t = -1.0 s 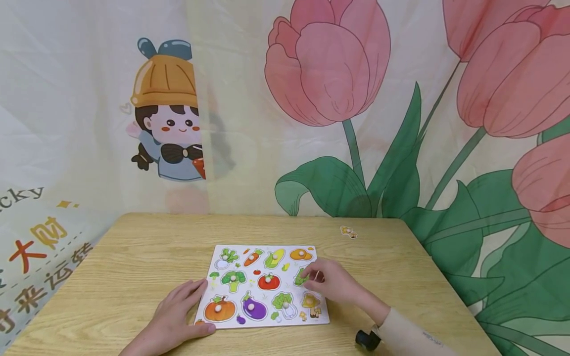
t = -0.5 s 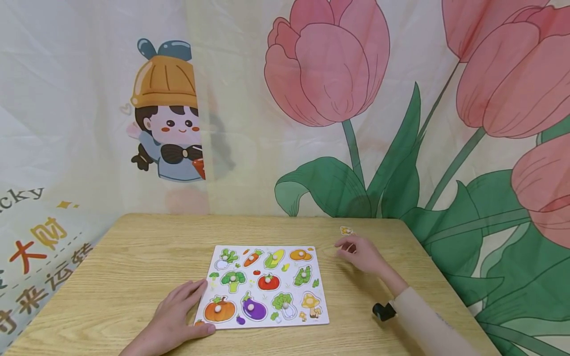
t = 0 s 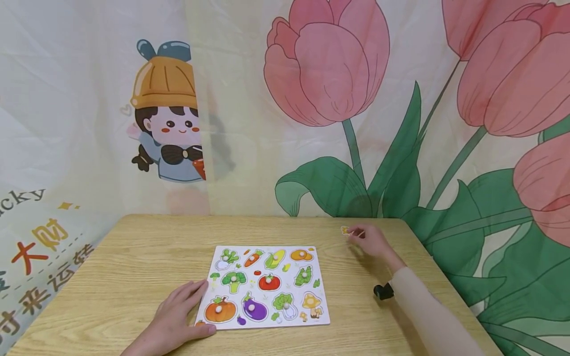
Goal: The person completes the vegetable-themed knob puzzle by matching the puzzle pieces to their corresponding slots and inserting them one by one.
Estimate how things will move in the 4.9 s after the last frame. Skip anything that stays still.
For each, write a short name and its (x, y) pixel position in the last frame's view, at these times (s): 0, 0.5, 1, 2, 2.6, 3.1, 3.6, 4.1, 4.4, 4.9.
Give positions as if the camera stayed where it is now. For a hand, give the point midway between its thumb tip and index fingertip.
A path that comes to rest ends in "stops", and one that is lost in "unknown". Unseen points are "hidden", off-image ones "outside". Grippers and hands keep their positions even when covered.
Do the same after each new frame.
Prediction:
yellow mushroom puzzle piece: (347, 232) (348, 232) (347, 232) (347, 238) (343, 246) (336, 254) (334, 266) (325, 288) (319, 295) (314, 300)
right hand: (333, 233) (335, 229) (332, 230) (332, 237) (328, 243) (319, 252) (319, 264) (308, 284) (304, 290) (300, 295)

